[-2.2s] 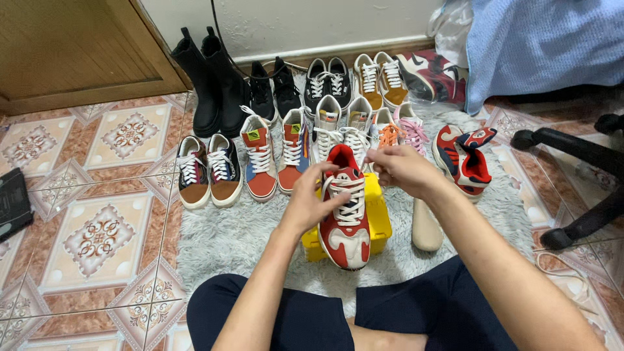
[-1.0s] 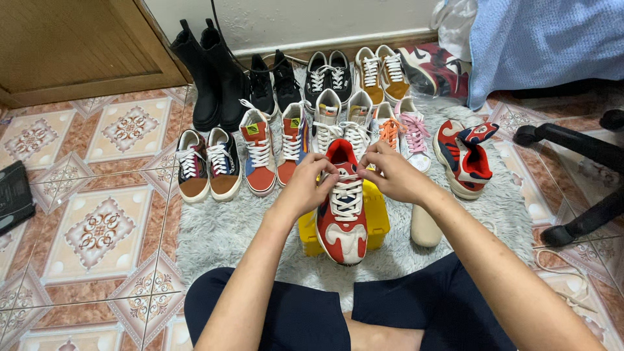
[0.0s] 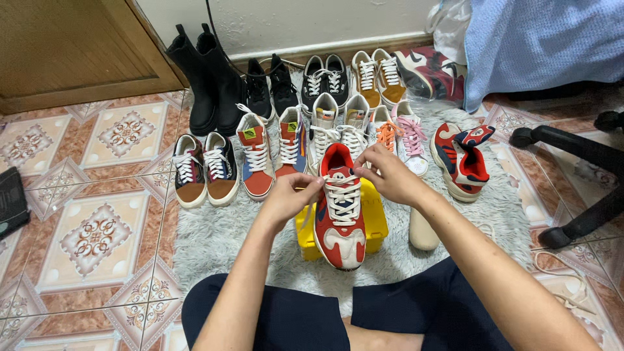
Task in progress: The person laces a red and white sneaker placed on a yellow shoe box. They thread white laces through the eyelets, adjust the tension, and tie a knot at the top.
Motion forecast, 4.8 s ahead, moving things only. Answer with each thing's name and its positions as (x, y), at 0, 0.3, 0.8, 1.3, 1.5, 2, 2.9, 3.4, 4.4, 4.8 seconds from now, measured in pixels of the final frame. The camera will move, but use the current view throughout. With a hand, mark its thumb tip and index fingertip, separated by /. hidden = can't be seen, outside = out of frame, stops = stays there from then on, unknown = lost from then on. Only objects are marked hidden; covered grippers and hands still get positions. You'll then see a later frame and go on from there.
left hand: (323, 183)/(321, 181) (322, 181)/(321, 184) (337, 181)/(338, 187) (330, 172)/(337, 179) (313, 171)/(317, 184) (339, 163)/(343, 158) (344, 150)/(335, 168) (346, 193)/(336, 191) (341, 204)/(334, 211) (345, 214)/(348, 218)
right hand: (356, 171)/(356, 172) (365, 171)/(364, 156) (355, 173)/(356, 181) (356, 168)/(354, 178) (360, 171)/(361, 174) (345, 162)/(341, 157) (316, 253)/(364, 201) (325, 239)/(362, 184) (328, 234)/(368, 180) (352, 198)/(343, 207)

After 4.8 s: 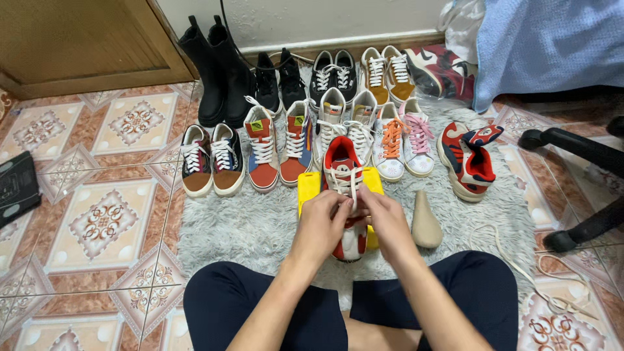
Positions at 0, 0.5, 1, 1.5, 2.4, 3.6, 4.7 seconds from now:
left hand: (350, 201)/(353, 206) (352, 209)/(347, 206) (347, 198)/(343, 199) (354, 236)/(351, 234) (341, 203)/(328, 197) (345, 178)/(346, 180) (343, 158)/(343, 156)
right hand: (358, 187)/(348, 196) (360, 191)/(357, 199) (360, 193)/(355, 204) (357, 227)/(351, 229) (360, 191)/(367, 202) (349, 183)/(365, 171) (369, 159)/(361, 155)

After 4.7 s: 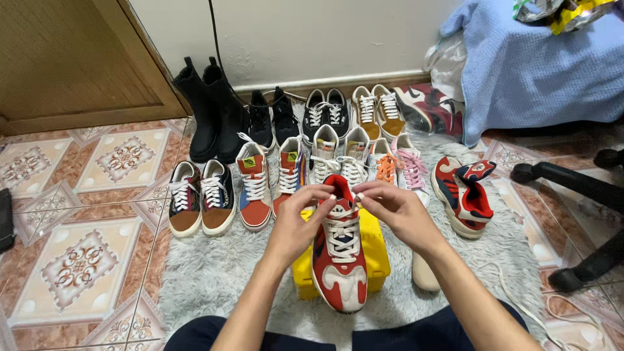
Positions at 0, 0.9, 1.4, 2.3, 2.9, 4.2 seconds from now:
left hand: (334, 201)/(335, 199) (324, 197)/(327, 188) (361, 256)/(343, 248) (331, 245)/(333, 246) (319, 261)/(320, 257) (344, 229)/(341, 223)
right hand: (362, 201)/(354, 197) (358, 202)/(354, 195) (355, 262)/(351, 235) (354, 252)/(351, 236) (360, 251)/(355, 238) (340, 218)/(356, 197)

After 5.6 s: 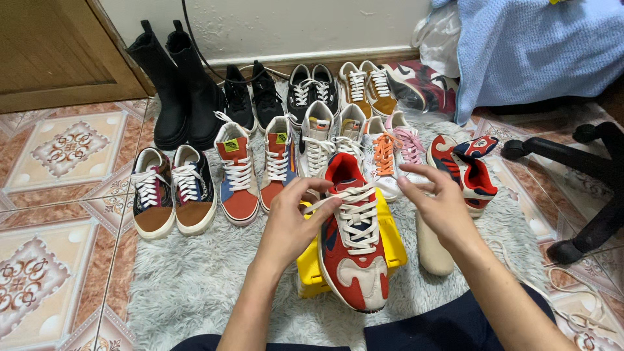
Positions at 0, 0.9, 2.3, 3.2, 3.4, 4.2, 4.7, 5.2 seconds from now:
white shoelace: (355, 207) (357, 207) (364, 205) (361, 207) (360, 211) (367, 209) (369, 207) (368, 204)
left hand: (340, 200)/(332, 185) (327, 204)/(333, 203) (361, 187)/(365, 176) (358, 184)/(358, 174) (358, 192)/(355, 179) (362, 193)/(364, 181) (358, 187)/(362, 179) (360, 194)/(360, 188)
right hand: (399, 179)/(404, 163) (392, 201)/(387, 207) (369, 193)/(365, 186) (368, 188)/(362, 188) (368, 194)/(361, 198) (371, 190)/(365, 173) (372, 189)/(365, 186) (367, 180)/(359, 181)

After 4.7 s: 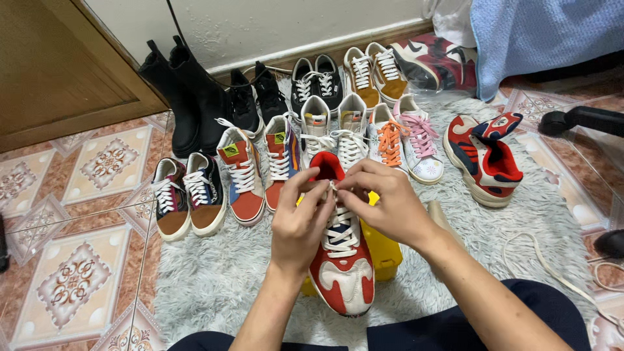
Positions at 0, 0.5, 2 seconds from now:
left hand: (326, 191)/(326, 183) (333, 196)/(329, 191) (326, 199)/(327, 205)

